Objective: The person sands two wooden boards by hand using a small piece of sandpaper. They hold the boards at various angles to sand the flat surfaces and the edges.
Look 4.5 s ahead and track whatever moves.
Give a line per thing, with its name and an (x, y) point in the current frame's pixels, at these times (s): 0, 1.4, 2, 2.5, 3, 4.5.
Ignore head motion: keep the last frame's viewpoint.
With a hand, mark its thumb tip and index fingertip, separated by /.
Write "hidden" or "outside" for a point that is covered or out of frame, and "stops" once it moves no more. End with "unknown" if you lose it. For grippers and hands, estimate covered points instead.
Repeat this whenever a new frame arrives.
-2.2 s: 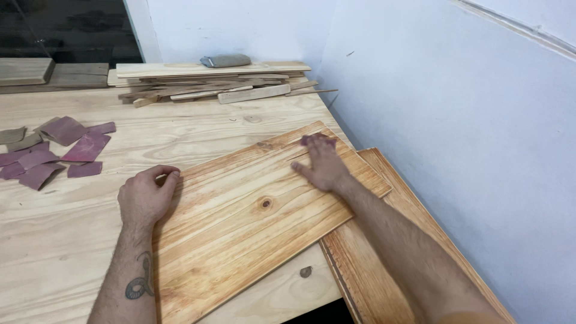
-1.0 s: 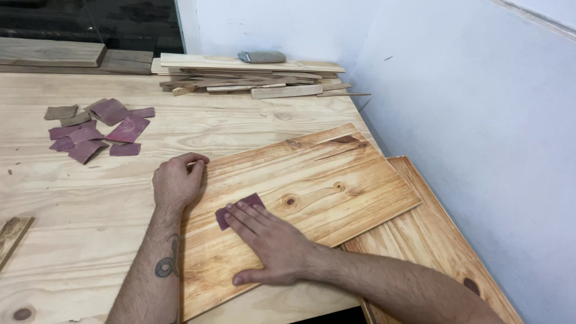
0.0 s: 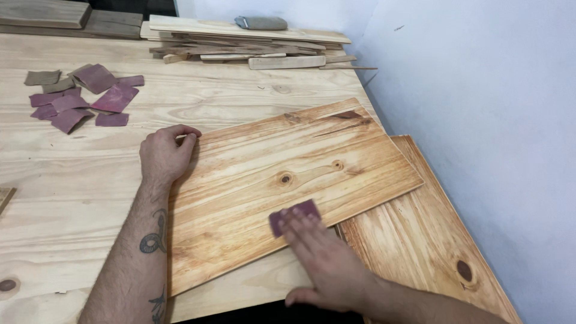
pine board with small knots: (279, 191) (271, 191) (265, 191) (281, 186) (287, 181) (289, 183)
small purple sandpaper piece: (294, 217) (405, 172) (402, 164) (313, 196) (242, 145) (198, 141)
left hand: (192, 135)/(198, 136) (190, 137)/(195, 138) (188, 135)/(191, 137) (198, 130)/(197, 131) (145, 110)/(153, 136) (111, 118)/(134, 144)
right hand: (280, 303)/(282, 228) (374, 202)/(394, 167) (376, 194)/(391, 160) (283, 263)/(299, 199) (215, 193)/(230, 147) (164, 186)/(184, 139)

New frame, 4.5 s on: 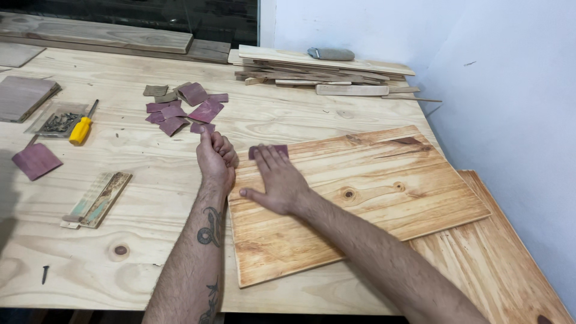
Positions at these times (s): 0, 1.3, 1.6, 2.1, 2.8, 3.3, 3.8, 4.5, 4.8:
pine board with small knots: (344, 200) (340, 198) (338, 199) (336, 201) (330, 202) (330, 203) (332, 204) (328, 206) (334, 204)
small purple sandpaper piece: (268, 152) (267, 200) (257, 253) (317, 246) (462, 184) (448, 189) (420, 145) (341, 179) (338, 142)
left hand: (202, 127)/(215, 150) (205, 124)/(213, 147) (210, 122)/(217, 145) (259, 139)/(256, 152) (272, 155)/(268, 149) (277, 161)/(273, 150) (280, 166)/(277, 155) (264, 158)/(269, 149) (248, 138)/(259, 131)
right hand: (238, 188)/(255, 150) (249, 259)/(255, 200) outside/(243, 262) outside/(305, 252) (431, 199)/(449, 177) (421, 214)/(433, 184) (385, 158)/(408, 136) (319, 225)/(324, 181) (303, 174)/(321, 142)

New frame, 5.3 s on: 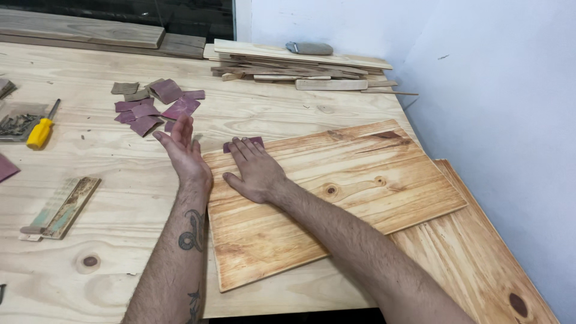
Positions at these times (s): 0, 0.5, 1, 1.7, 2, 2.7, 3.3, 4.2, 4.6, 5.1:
small purple sandpaper piece: (243, 145) (238, 148) (331, 209) (364, 230) (449, 185) (371, 207) (362, 189) (328, 212) (363, 142) (363, 136)
left hand: (152, 135)/(181, 114) (154, 135)/(195, 110) (227, 126)/(236, 126) (270, 169)/(262, 145) (270, 170)/(262, 145) (269, 171)/(262, 147) (269, 171)/(262, 146) (270, 172)/(263, 147) (269, 173)/(263, 148) (265, 168)/(262, 148)
right hand: (225, 176)/(229, 145) (215, 179)/(224, 148) (314, 271)/(318, 214) (333, 304)/(350, 232) (410, 201)/(437, 178) (340, 260)/(351, 206) (326, 241)/(344, 192) (314, 271)/(314, 213) (326, 164)/(347, 141) (330, 157)/(348, 135)

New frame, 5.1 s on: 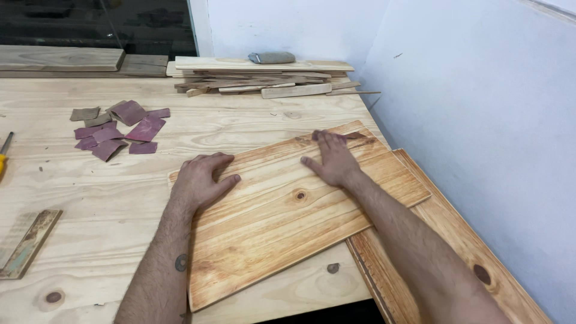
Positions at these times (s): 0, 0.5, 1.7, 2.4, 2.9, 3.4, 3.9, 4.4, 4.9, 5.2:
pine board with small knots: (293, 205) (295, 203) (297, 199) (294, 201) (298, 202) (301, 199) (298, 200) (294, 201) (286, 204) (281, 205)
small purple sandpaper piece: (329, 137) (264, 194) (294, 179) (254, 224) (226, 156) (206, 204) (199, 224) (319, 197) (410, 178) (338, 220)
left hand: (237, 177)/(233, 158) (226, 161)/(231, 153) (211, 149)/(218, 148) (171, 136)/(197, 144) (136, 143)/(173, 140) (102, 153)/(154, 130) (134, 145)/(185, 136) (215, 166)/(213, 160) (214, 171)/(210, 159) (214, 174)/(210, 161)
right hand: (300, 160)/(316, 137) (251, 250)/(252, 200) (276, 221)/(284, 176) (239, 307)/(243, 233) (195, 198)/(214, 159) (189, 266)/(192, 211) (183, 299)/(187, 230) (289, 253)/(308, 196) (373, 197)/(399, 173) (318, 282)/(322, 225)

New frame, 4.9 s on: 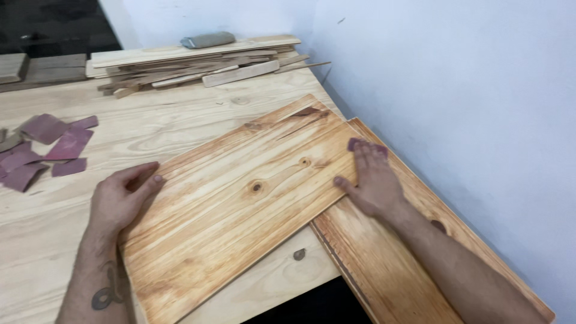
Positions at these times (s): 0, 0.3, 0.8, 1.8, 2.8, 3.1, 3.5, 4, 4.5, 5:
small purple sandpaper piece: (367, 148) (300, 206) (290, 203) (317, 120) (249, 180) (311, 101) (260, 174) (275, 190) (319, 179) (346, 174)
left hand: (161, 179)/(156, 166) (162, 182)/(156, 168) (171, 189)/(161, 167) (174, 191)/(163, 169) (178, 192)/(163, 168) (178, 193)/(162, 170) (178, 190)/(162, 167) (178, 188)/(163, 167) stops
right hand: (333, 175)/(357, 145) (287, 274)/(286, 213) (275, 272)/(275, 204) (283, 142)/(304, 116) (237, 233)/(236, 182) (280, 117)/(309, 97) (249, 226)/(243, 173) (266, 257)/(264, 193) (304, 240)/(306, 181) (324, 226)/(328, 172)

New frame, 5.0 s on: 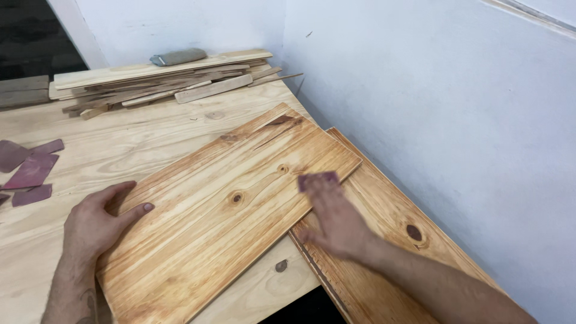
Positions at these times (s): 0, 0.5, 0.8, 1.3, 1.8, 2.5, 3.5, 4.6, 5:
pine board with small knots: (229, 209) (230, 211) (232, 210) (230, 211) (230, 211) (209, 180) (154, 161) (152, 253) (142, 245)
long pine board with a large dark knot: (363, 230) (363, 230) (363, 230) (363, 230) (363, 230) (348, 229) (297, 205) (246, 228) (215, 235)
small purple sandpaper piece: (319, 182) (284, 167) (238, 242) (245, 224) (320, 173) (310, 182) (271, 195) (346, 164) (327, 193)
left hand: (150, 205)/(134, 185) (150, 206)/(134, 185) (150, 206)/(133, 185) (187, 219)/(191, 213) (243, 251)/(240, 228) (206, 202)/(192, 198) (91, 67)/(47, 113) (73, 219)/(38, 279) (68, 204)/(23, 263)
right hand: (299, 235)/(302, 181) (260, 216)/(273, 168) (240, 322)/(225, 250) (248, 290)/(232, 230) (333, 201)/(309, 174) (307, 188)/(303, 187) (266, 192)/(269, 192) (344, 164)/(344, 165) (321, 182)/(313, 180)

